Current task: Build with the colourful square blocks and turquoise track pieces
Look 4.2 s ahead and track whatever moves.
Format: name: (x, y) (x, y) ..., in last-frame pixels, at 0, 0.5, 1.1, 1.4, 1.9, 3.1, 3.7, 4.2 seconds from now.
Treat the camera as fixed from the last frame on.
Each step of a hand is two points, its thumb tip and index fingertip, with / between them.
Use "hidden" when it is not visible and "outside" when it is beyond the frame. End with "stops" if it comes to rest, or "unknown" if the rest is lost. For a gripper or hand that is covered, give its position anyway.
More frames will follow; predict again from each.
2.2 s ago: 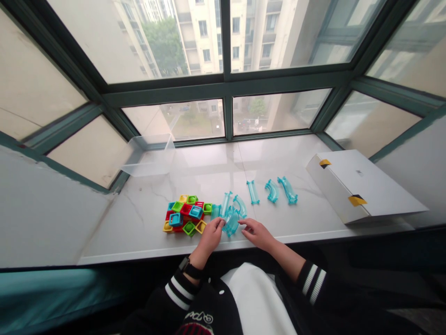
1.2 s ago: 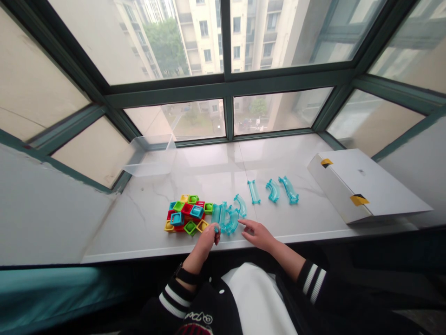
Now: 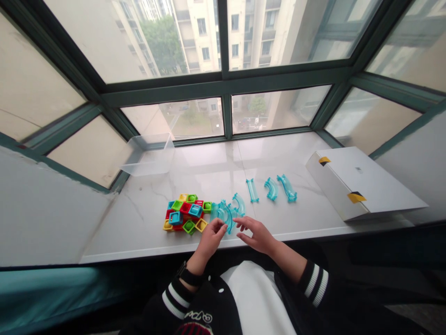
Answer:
curved turquoise track piece: (227, 216) (235, 210) (241, 205) (246, 202) (273, 187) stops
left hand: (228, 224)/(224, 229) (236, 224)/(235, 224) (240, 221)/(238, 222) (248, 218)/(248, 213) (266, 208)/(266, 199) (273, 202)/(273, 191) stops
right hand: (239, 234)/(233, 221) (242, 228)/(236, 223) (247, 225)/(241, 221) (258, 217)/(253, 215) (281, 200)/(276, 198) (276, 195)/(272, 193) stops

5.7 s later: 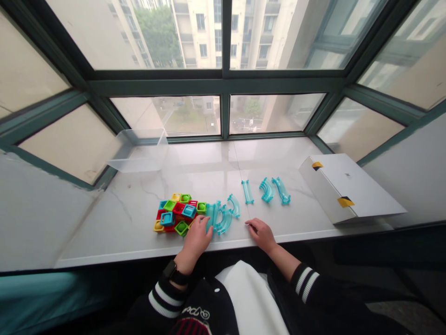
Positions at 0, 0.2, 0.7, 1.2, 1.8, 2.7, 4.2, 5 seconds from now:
straight turquoise track piece: (215, 216) (215, 216) (215, 216) (216, 215) (217, 216) (236, 213) (240, 208) (246, 198)
left hand: (210, 225)/(211, 218) (211, 224)/(211, 218) (212, 225)/(212, 218) (210, 223)/(212, 215) (207, 224)/(212, 211) (230, 229)/(231, 214) (237, 220)/(234, 216) (244, 215)/(242, 203)
right hand: (250, 225)/(245, 225) (250, 226)/(245, 226) (250, 226)/(245, 226) (250, 226)/(245, 226) (250, 226)/(245, 226) (236, 230)/(235, 232) (244, 222)/(244, 228) (250, 210)/(250, 216)

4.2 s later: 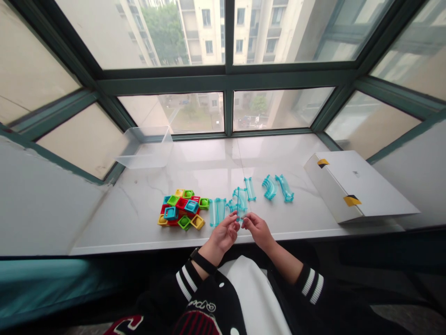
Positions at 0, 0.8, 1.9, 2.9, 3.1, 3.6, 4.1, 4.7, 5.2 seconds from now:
straight turquoise track piece: (241, 204) (247, 194) (247, 186) stops
left hand: (237, 216)/(235, 212) (245, 211)/(244, 200) (248, 197)/(250, 193) stops
right hand: (244, 218)/(245, 224) (251, 206)/(251, 213) (259, 202)/(256, 198) (255, 207)/(255, 193) stops

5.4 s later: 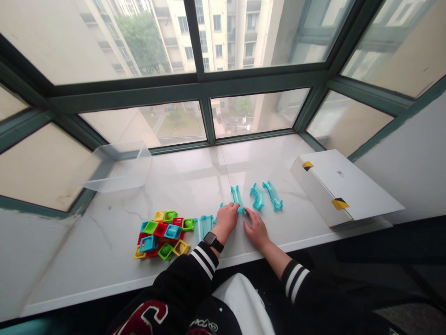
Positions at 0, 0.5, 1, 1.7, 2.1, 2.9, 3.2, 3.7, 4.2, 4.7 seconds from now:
left hand: (236, 212)/(239, 208) (236, 212)/(239, 208) (237, 213)/(239, 208) (237, 214)/(240, 208) (222, 216)/(223, 205) (195, 248)/(198, 238) (196, 249)/(199, 240) (199, 248)/(203, 240) stops

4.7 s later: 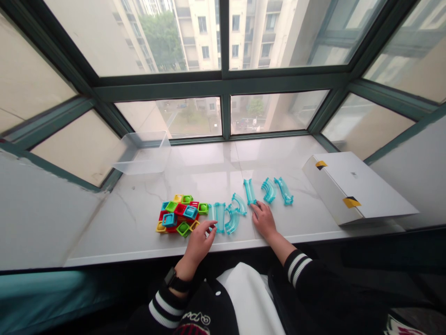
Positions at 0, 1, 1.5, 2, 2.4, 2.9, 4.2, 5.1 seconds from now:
straight turquoise track piece: (211, 213) (211, 213) (212, 216) (212, 212) (213, 211) (213, 211) (228, 212) (237, 212)
left hand: (215, 228)/(218, 223) (218, 226)/(214, 216) (214, 222)/(212, 216) (217, 224)/(215, 215) (216, 228)/(216, 218) (216, 230)/(217, 220) (230, 235)/(229, 226) (231, 231)/(233, 227)
right hand: (255, 213)/(250, 205) (244, 229)/(239, 216) (243, 230)/(238, 216) (243, 231)/(237, 217) (243, 231)/(237, 217) (241, 230)/(235, 216) (234, 226)/(230, 219) (238, 221)/(234, 223)

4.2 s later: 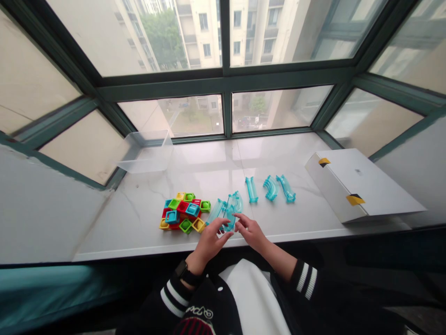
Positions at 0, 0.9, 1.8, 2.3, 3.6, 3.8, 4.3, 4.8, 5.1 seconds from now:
straight turquoise track piece: (230, 209) (239, 209) (245, 191) (251, 187) stops
left hand: (232, 232)/(231, 223) (233, 228)/(235, 224) (247, 205)/(245, 203) (249, 200)/(248, 194) (255, 203)/(251, 194) stops
right hand: (236, 223)/(232, 216) (240, 217)/(236, 220) (254, 208)/(250, 204) (258, 200)/(255, 197) (258, 197)/(253, 193) stops

